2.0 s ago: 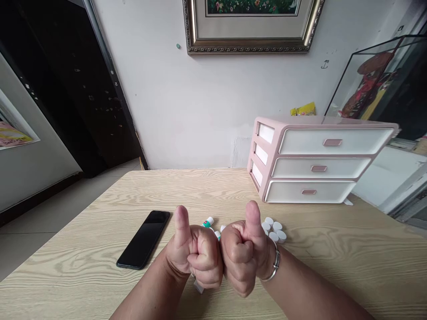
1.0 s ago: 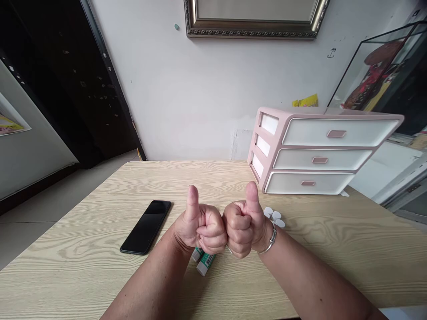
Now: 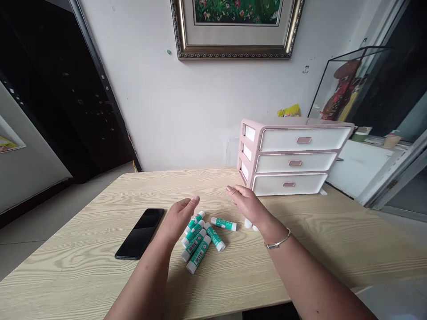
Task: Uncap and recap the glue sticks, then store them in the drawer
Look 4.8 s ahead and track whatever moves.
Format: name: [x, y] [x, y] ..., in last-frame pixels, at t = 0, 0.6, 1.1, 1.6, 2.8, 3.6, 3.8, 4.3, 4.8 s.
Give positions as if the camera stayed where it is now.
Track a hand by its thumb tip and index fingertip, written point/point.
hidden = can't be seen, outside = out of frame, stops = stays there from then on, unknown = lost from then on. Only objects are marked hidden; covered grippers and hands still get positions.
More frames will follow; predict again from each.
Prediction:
green and white glue stick: [223, 224] [223, 224] [218, 210] [198, 209] [209, 218] [215, 224] stops
white glue stick cap: hidden hidden hidden hidden hidden [226, 214] [225, 216] [222, 217] [217, 215]
left hand: [201, 199]/[192, 216] [209, 210]/[209, 216] [217, 212]/[218, 220] [203, 204]/[205, 208] [218, 218]/[216, 218] [224, 226]/[224, 225] [225, 228]/[226, 225] [226, 225]/[228, 222] [221, 226]/[224, 224]
right hand: [228, 188]/[235, 201] [229, 228]/[228, 229] [221, 218]/[220, 207] [252, 205]/[249, 207] [247, 224]/[247, 223] [231, 216]/[229, 211] [229, 217]/[226, 212] [225, 220]/[221, 214] [229, 217]/[223, 210]

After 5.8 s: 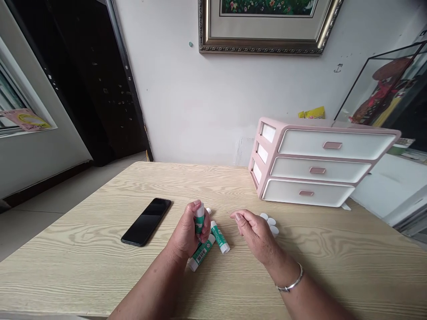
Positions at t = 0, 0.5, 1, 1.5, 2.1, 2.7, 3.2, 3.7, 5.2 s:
green and white glue stick: [199, 221] [198, 222] [197, 222] [181, 203] [176, 218] [170, 218] [167, 219] [163, 221] [163, 221]
white glue stick cap: [199, 210] [199, 211] [198, 210] [188, 196] [182, 210] [175, 210] [173, 209] stops
white glue stick cap: hidden hidden hidden hidden hidden hidden hidden [260, 221] [236, 215]
left hand: [200, 200]/[205, 226] [200, 202]/[205, 225] [199, 201]/[203, 223] [185, 206]/[184, 210] [182, 218]/[174, 222] [172, 218]/[168, 215] [190, 210]/[187, 212] [192, 215]/[192, 210] [201, 215]/[199, 214]
right hand: [237, 215]/[231, 220] [237, 215]/[231, 221] [238, 214]/[234, 222] [251, 207]/[244, 208] [262, 199]/[256, 203] [260, 200]/[253, 204] [268, 200]/[264, 203] [264, 216]/[261, 210] [236, 216]/[233, 209]

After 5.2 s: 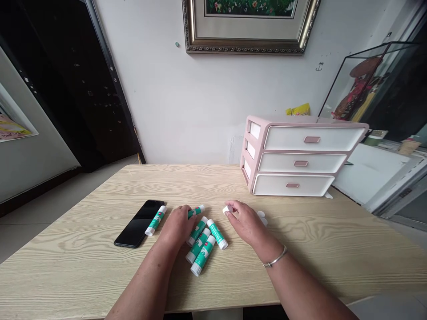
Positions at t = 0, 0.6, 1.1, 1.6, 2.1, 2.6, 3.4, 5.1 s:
green and white glue stick: [193, 212] [209, 211] [211, 214] [209, 219] [185, 215] [177, 217] [176, 214] [167, 221]
white glue stick cap: [228, 210] [226, 203] [221, 208] [216, 210] [187, 205] [177, 206] [180, 208] [173, 209]
left hand: [194, 212]/[192, 212] [211, 216]/[210, 215] [213, 218]/[214, 217] [216, 223]/[218, 218] [185, 198]/[190, 221] [179, 200]/[182, 219] [180, 214]/[175, 216] [199, 230]/[194, 231]
right hand: [228, 211]/[224, 204] [227, 205]/[226, 197] [223, 211]/[221, 202] [218, 218]/[217, 203] [228, 209]/[223, 206] [229, 208]/[224, 207] [232, 205]/[226, 205] [250, 204]/[248, 198]

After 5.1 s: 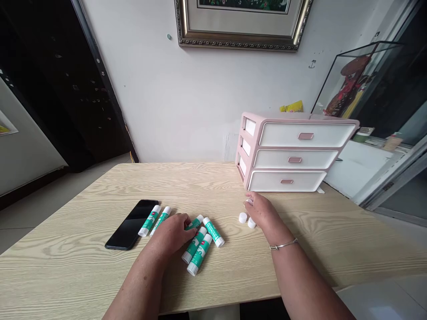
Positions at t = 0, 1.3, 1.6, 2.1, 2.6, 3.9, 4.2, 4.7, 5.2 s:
green and white glue stick: [193, 226] [201, 216] [202, 218] [200, 221] [187, 221] [174, 217] [171, 217] [168, 219] [168, 219]
green and white glue stick: [194, 244] [194, 244] [194, 244] [194, 244] [194, 244] [194, 244] [194, 244] [195, 244] [195, 234]
white glue stick cap: [249, 203] [218, 206] [215, 209] [210, 215] [190, 212] [178, 210] [174, 208] stops
white glue stick cap: [243, 218] [243, 218] [243, 218] [243, 218] [243, 218] [243, 218] [243, 218] [244, 215] [236, 208]
left hand: [195, 229]/[190, 229] [203, 225]/[209, 216] [204, 227]/[210, 219] [210, 222]/[215, 221] [189, 203]/[190, 227] [178, 215]/[172, 220] [171, 217]/[169, 214] [200, 234]/[194, 236] [195, 238]/[192, 237]
right hand: [246, 201]/[244, 195] [220, 211]/[215, 200] [218, 214]/[212, 203] [211, 222]/[204, 208] [220, 213]/[218, 203] [248, 193]/[245, 192] [242, 212]/[242, 206] [244, 218]/[240, 211] [235, 209]/[231, 203]

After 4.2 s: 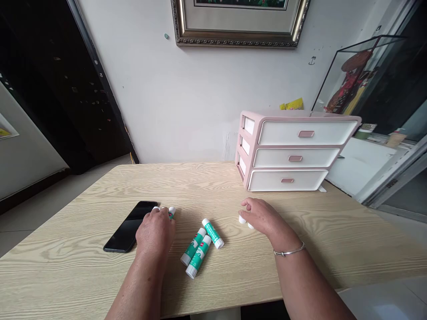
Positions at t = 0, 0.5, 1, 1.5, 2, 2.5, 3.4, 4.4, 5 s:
green and white glue stick: [193, 246] [193, 247] [193, 236] [196, 220] [199, 221] [200, 223] [199, 221] [176, 223] [176, 221]
white glue stick cap: [242, 219] [243, 216] [235, 208] [218, 206] [214, 210] [210, 214] [207, 212] [179, 213] [178, 212]
left hand: [170, 218]/[168, 215] [198, 236]/[193, 237] [194, 239]/[191, 239] [202, 220]/[201, 222] [206, 222]/[206, 226] [206, 224]/[207, 226] [210, 223]/[211, 221] [181, 206]/[182, 231] [188, 204]/[185, 223]
right hand: [242, 212]/[241, 207] [244, 218]/[239, 211] [235, 210]/[230, 204] [219, 206]/[217, 198] [216, 214]/[213, 203] [214, 216]/[210, 207] [218, 213]/[215, 200] [226, 203]/[221, 202] [236, 198]/[232, 194]

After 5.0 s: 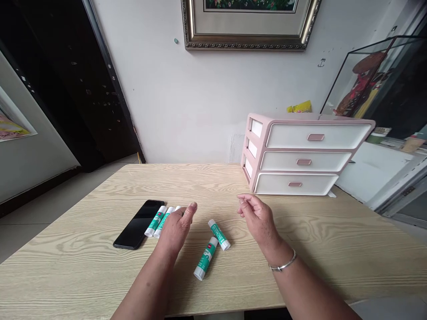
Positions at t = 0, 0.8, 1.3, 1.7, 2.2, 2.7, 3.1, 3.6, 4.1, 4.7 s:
green and white glue stick: [206, 258] [206, 258] [206, 258] [201, 244] [203, 226] [209, 225] [209, 226] [208, 227] [193, 224] [195, 226]
white glue stick cap: hidden hidden [254, 224] [251, 226] [246, 223] [226, 211] [221, 215] [217, 220] [196, 217] [199, 213]
left hand: [195, 205]/[192, 224] [186, 218]/[181, 216] [218, 251]/[206, 247] [204, 245]/[201, 244] [210, 216]/[211, 224] [215, 229]/[217, 224] [217, 229]/[221, 222] [221, 228]/[223, 225] [196, 208]/[194, 232] [191, 204]/[188, 220]
right hand: [243, 200]/[238, 196] [256, 222]/[254, 213] [252, 226]/[247, 214] [256, 227]/[243, 218] [246, 225]/[236, 216] [228, 213]/[223, 203] [225, 217]/[219, 207] [219, 225]/[214, 206] [230, 210]/[225, 205] [221, 220]/[218, 215]

